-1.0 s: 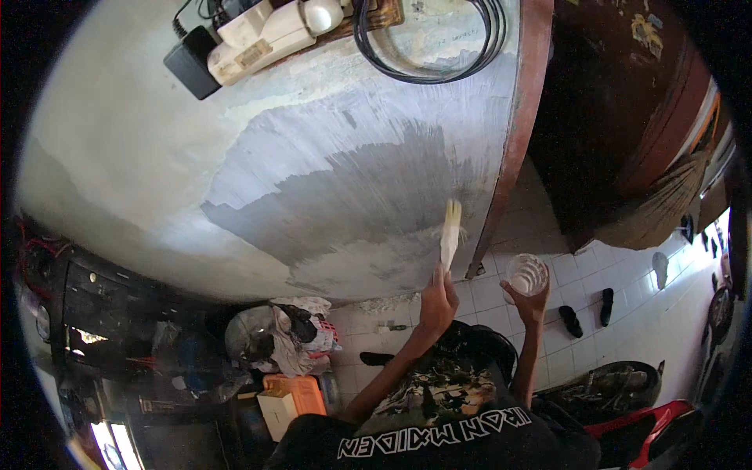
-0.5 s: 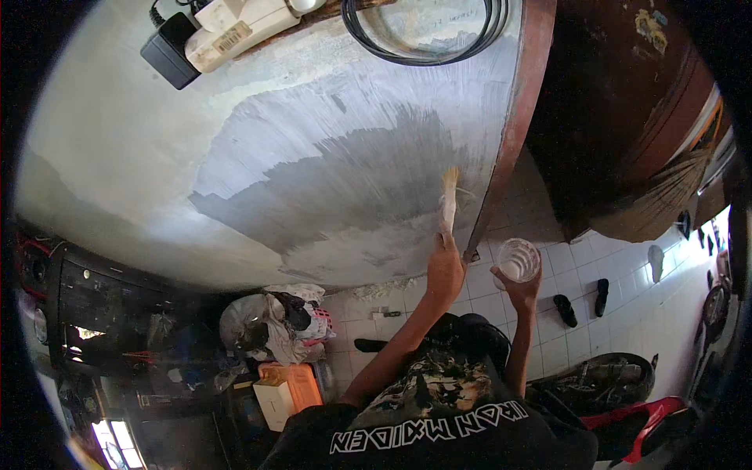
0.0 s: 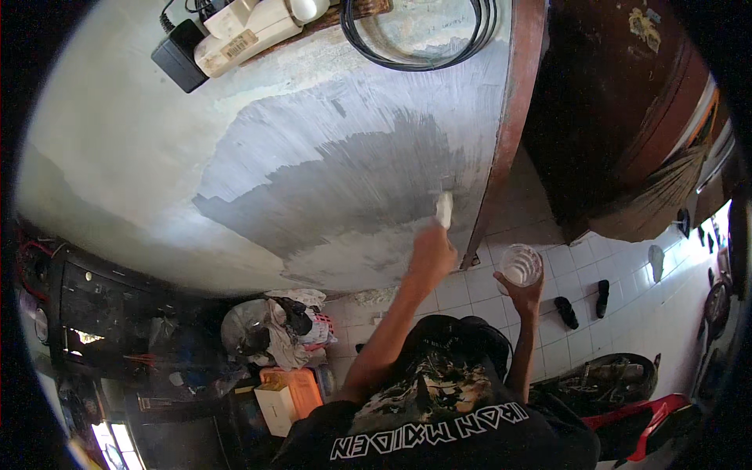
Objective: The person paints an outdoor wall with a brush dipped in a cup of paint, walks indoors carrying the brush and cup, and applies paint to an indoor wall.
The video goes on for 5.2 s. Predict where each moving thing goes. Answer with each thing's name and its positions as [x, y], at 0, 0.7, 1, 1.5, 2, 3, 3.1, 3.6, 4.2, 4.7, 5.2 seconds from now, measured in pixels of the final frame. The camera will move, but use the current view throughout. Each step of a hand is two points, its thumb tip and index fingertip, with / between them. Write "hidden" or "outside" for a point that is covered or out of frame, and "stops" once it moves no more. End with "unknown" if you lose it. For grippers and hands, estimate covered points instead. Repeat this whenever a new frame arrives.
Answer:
white-handled paintbrush: [444, 209] [452, 194] [453, 244] [448, 146] [449, 239] [464, 201] [442, 154] [450, 220] [442, 219] [422, 248] [438, 272]
clear plastic paint cup: [521, 266] [518, 268] [519, 269] [524, 271] [519, 270] [521, 263] [519, 260] [519, 263] [506, 258] [482, 261] [458, 274]
left hand: [446, 242]/[440, 232] [454, 244]/[440, 212] [457, 273]/[452, 258] [447, 204]/[433, 167] [456, 264]/[444, 244] [455, 252]/[444, 216] [446, 227]/[430, 183] [449, 256]/[436, 224] [438, 261]/[428, 230] [404, 269]/[398, 255] [427, 280]/[420, 267]
right hand: [495, 275]/[525, 251] [494, 276]/[522, 254] [494, 277]/[522, 254] [497, 279]/[527, 255] [494, 280]/[525, 252] [495, 271]/[524, 246] [495, 270]/[525, 246] [494, 272]/[523, 246] [484, 268]/[512, 244] [460, 277]/[488, 242] [440, 292]/[459, 253]

